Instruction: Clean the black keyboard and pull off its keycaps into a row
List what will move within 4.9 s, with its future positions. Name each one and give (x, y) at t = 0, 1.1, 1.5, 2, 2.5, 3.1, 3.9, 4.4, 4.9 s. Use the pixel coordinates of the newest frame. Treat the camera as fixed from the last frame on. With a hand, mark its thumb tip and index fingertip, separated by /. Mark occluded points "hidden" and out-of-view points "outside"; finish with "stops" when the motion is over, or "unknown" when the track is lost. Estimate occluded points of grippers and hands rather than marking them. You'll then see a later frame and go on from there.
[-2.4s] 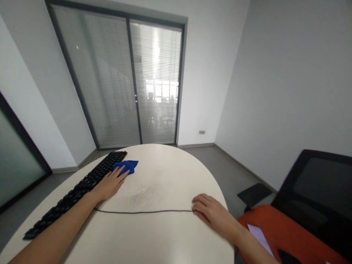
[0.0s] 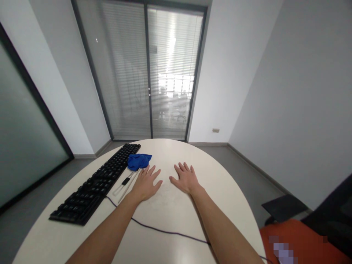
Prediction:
blue cloth: (139, 161) (139, 161) (139, 161) (140, 160) (134, 158) (133, 158) (133, 158) (138, 159) (137, 160)
small white wipe: hidden hidden hidden hidden (133, 168) (136, 167) (151, 160) (165, 167) (165, 168)

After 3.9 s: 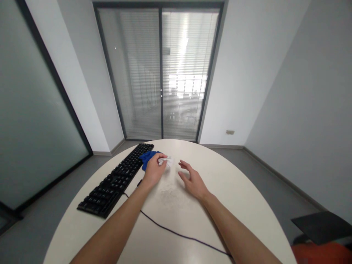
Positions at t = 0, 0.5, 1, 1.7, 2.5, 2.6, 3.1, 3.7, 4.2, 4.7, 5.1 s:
black keyboard: (122, 175) (122, 175) (121, 174) (131, 163) (174, 190) (173, 191) (173, 191) (173, 193) (174, 193) (205, 203) (206, 204)
blue cloth: (149, 158) (155, 159) (154, 161) (154, 161) (154, 161) (154, 161) (152, 159) (138, 157) stops
small white wipe: (166, 161) (179, 169) (180, 170) (181, 170) (198, 169) (198, 170) (197, 170) (168, 183) (159, 201) (206, 215) (212, 217)
left hand: (164, 160)/(165, 158) (151, 161)/(149, 154) (139, 170)/(124, 161) (148, 162)/(130, 144) (184, 192)/(171, 171) (185, 193)/(171, 172) (163, 172)/(167, 165) (139, 168)/(142, 162) (165, 175)/(172, 171) (180, 191)/(188, 190) (184, 201)/(189, 192)
right hand: (181, 173)/(180, 161) (183, 170)/(182, 168) (183, 172)/(183, 170) (185, 171)/(183, 167) (193, 166)/(192, 171) (193, 168)/(193, 173) (194, 169)/(192, 173) (160, 195)/(166, 184) (151, 227)/(159, 205) (208, 217)/(204, 218) (202, 219)/(206, 197)

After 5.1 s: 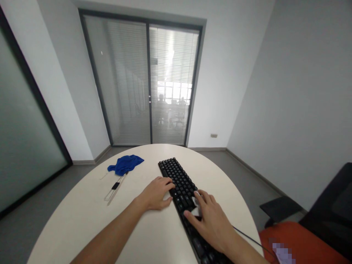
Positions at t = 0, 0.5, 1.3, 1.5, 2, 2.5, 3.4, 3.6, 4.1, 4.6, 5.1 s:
black keyboard: (190, 197) (175, 201) (169, 190) (166, 188) (164, 186) (162, 185) (165, 184) (165, 184) (158, 181) (154, 181) (154, 182)
small white wipe: (196, 209) (193, 225) (187, 183) (185, 180) (193, 170) (186, 170) (191, 171) (194, 174) (188, 171) (185, 169) (183, 171)
left hand: (172, 199)/(176, 190) (172, 195)/(175, 187) (176, 199)/(172, 178) (176, 195)/(170, 177) (174, 192)/(168, 174) (174, 191)/(169, 173) (174, 191)/(169, 173) (174, 191)/(168, 173) (171, 186)/(165, 171) (164, 187)/(161, 172) (165, 188)/(164, 171)
right hand: (188, 212)/(191, 193) (191, 246)/(187, 202) (187, 187)/(184, 176) (186, 182)/(181, 172) (193, 169)/(188, 166) (188, 175)/(183, 168) (196, 173)/(191, 171) (201, 178)/(194, 177) (195, 176)/(187, 172) (192, 174)/(184, 170) (189, 176)/(182, 171)

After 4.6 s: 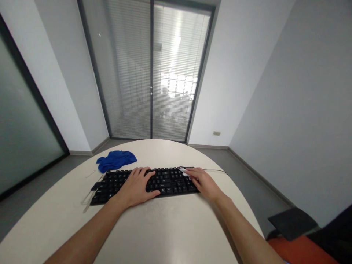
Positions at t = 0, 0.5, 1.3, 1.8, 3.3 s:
small white wipe: (184, 172) (182, 173) (182, 171) (184, 177) (189, 181)
right hand: (192, 177)/(183, 172) (189, 179)/(180, 173) (186, 179)/(179, 172) (191, 185)/(182, 182) (198, 188)/(191, 190)

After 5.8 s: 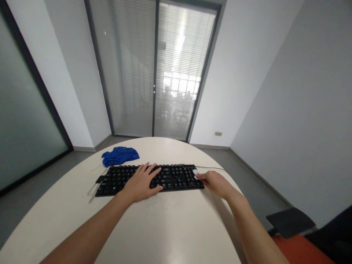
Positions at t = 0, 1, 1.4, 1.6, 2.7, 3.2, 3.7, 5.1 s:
small white wipe: (196, 173) (197, 180) (196, 181) (196, 182) (189, 183) (190, 182) (199, 180) (199, 178)
right hand: (202, 179)/(196, 178) (204, 186)/(197, 186) (203, 186)/(196, 187) (203, 188)/(196, 186) (196, 185)/(191, 188) (195, 186)/(189, 188) (205, 185)/(200, 186) (206, 185)/(197, 185)

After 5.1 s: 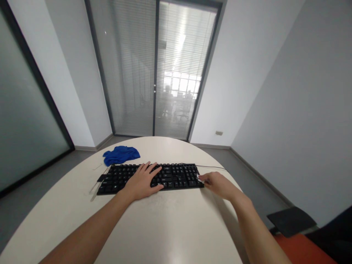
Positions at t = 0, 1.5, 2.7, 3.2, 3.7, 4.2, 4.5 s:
small white wipe: (199, 177) (199, 179) (189, 182) (192, 180) (188, 174) (194, 176) (192, 177)
right hand: (206, 184)/(197, 184) (207, 186)/(201, 190) (196, 186)/(189, 183) (199, 184)/(194, 182) (195, 179)/(188, 179) (200, 181)/(194, 180) (199, 181)/(192, 180)

